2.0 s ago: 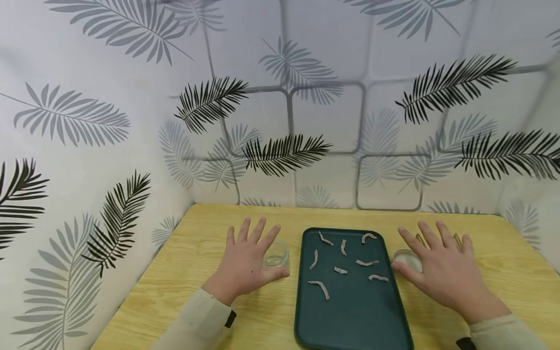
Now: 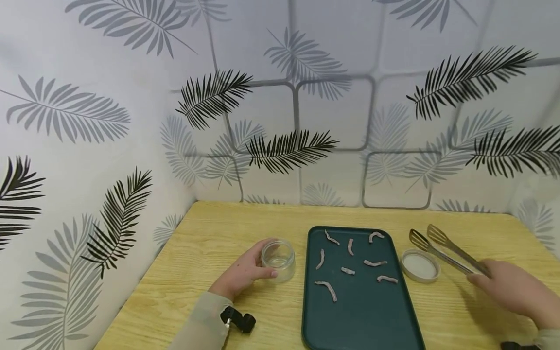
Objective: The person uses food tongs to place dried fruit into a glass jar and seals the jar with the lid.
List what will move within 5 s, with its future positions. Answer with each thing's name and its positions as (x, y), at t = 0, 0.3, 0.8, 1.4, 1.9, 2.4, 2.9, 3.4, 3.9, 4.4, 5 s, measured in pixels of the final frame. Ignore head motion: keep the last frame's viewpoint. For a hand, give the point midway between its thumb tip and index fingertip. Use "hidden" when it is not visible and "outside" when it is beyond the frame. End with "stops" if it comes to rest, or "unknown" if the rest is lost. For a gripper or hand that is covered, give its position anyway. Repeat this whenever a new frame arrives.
metal food tongs: (461, 261) (439, 247) (385, 258) (365, 266) (362, 264) (359, 266) (361, 265) (357, 258) (343, 255) (333, 256) (355, 246)
dried fruit strip: (322, 259) (322, 259) (322, 259) (322, 259) (317, 256) (315, 257) (314, 256) (311, 250) (290, 242) (280, 262) (280, 262)
right hand: (457, 267) (436, 248) (383, 256) (367, 262) (369, 262) (364, 265) (367, 263) (365, 258) (352, 256) (343, 259) (361, 249)

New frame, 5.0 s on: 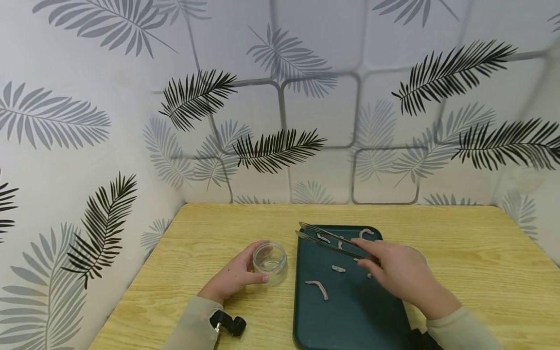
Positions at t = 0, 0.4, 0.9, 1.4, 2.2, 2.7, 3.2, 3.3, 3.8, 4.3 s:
metal food tongs: (341, 245) (354, 243) (357, 247) (359, 247) (348, 244) (330, 256) (319, 262) (319, 261) (346, 246) (367, 244)
dried fruit strip: (322, 238) (322, 238) (320, 235) (321, 236) (304, 230) (279, 242) (271, 263) (271, 263) hidden hidden
right hand: (349, 247) (359, 244) (363, 249) (365, 249) (356, 246) (341, 256) (334, 262) (335, 261) (354, 249) (372, 245)

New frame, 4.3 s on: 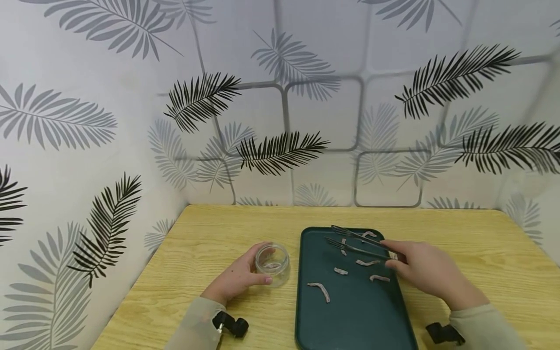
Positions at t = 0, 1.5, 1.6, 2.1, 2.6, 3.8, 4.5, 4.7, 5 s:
metal food tongs: (370, 247) (380, 250) (380, 250) (365, 246) (340, 249) (314, 256) (327, 259) (338, 264) (351, 273)
dried fruit strip: (343, 247) (345, 242) (345, 241) (328, 235) (300, 238) (274, 249) (277, 261) hidden hidden
right hand: (374, 247) (382, 251) (383, 251) (373, 247) (353, 252) (325, 256) (342, 259) (350, 264) (358, 271)

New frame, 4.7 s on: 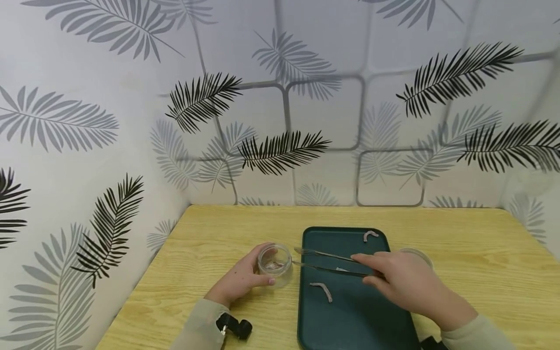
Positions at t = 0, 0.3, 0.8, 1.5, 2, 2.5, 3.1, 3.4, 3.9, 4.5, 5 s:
metal food tongs: (339, 263) (352, 273) (358, 284) (356, 286) (357, 285) (353, 281) (337, 260) (327, 249) (315, 251) (319, 252) (349, 249)
long dried fruit strip: (325, 288) (325, 288) (325, 288) (323, 288) (324, 289) (320, 283) (303, 258) (292, 248) (281, 252) (276, 265) hidden
right hand: (352, 263) (360, 270) (365, 280) (364, 281) (367, 279) (363, 275) (349, 259) (339, 252) (326, 251) (330, 252) (359, 250)

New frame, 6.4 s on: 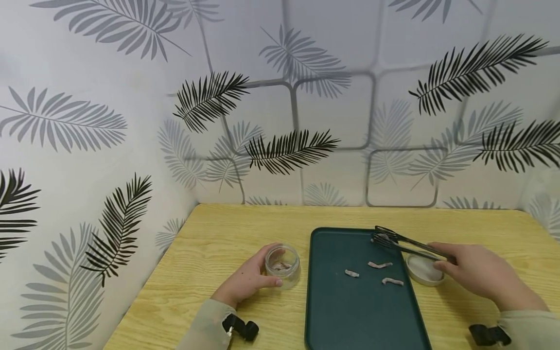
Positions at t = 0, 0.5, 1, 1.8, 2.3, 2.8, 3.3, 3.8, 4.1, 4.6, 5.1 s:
metal food tongs: (417, 249) (418, 250) (417, 253) (420, 253) (409, 245) (380, 244) (342, 255) (329, 255) (345, 257) (372, 248) (414, 265)
curved dried fruit strip: (381, 235) (378, 236) (383, 239) (375, 243) (363, 235) (331, 233) (292, 246) (282, 265) hidden hidden hidden
right hand: (418, 251) (421, 253) (420, 252) (420, 252) (414, 246) (390, 247) (354, 255) (339, 255) (347, 256) (377, 251) (416, 264)

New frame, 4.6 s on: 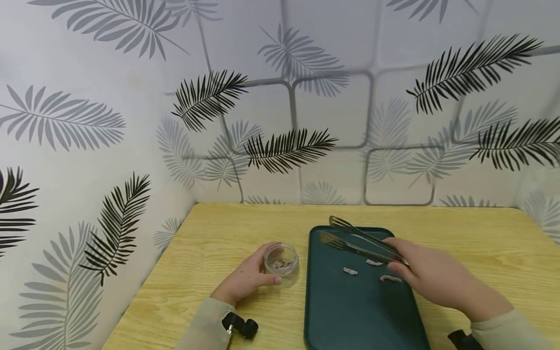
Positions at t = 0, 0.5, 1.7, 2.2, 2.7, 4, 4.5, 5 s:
metal food tongs: (370, 246) (411, 262) (416, 266) (392, 257) (359, 250) (327, 252) (351, 256) (380, 267)
dried fruit strip: (374, 262) (374, 262) (373, 256) (347, 249) (316, 244) (282, 258) hidden hidden
right hand: (375, 249) (414, 262) (423, 269) (400, 258) (371, 251) (338, 250) (359, 255) (385, 266)

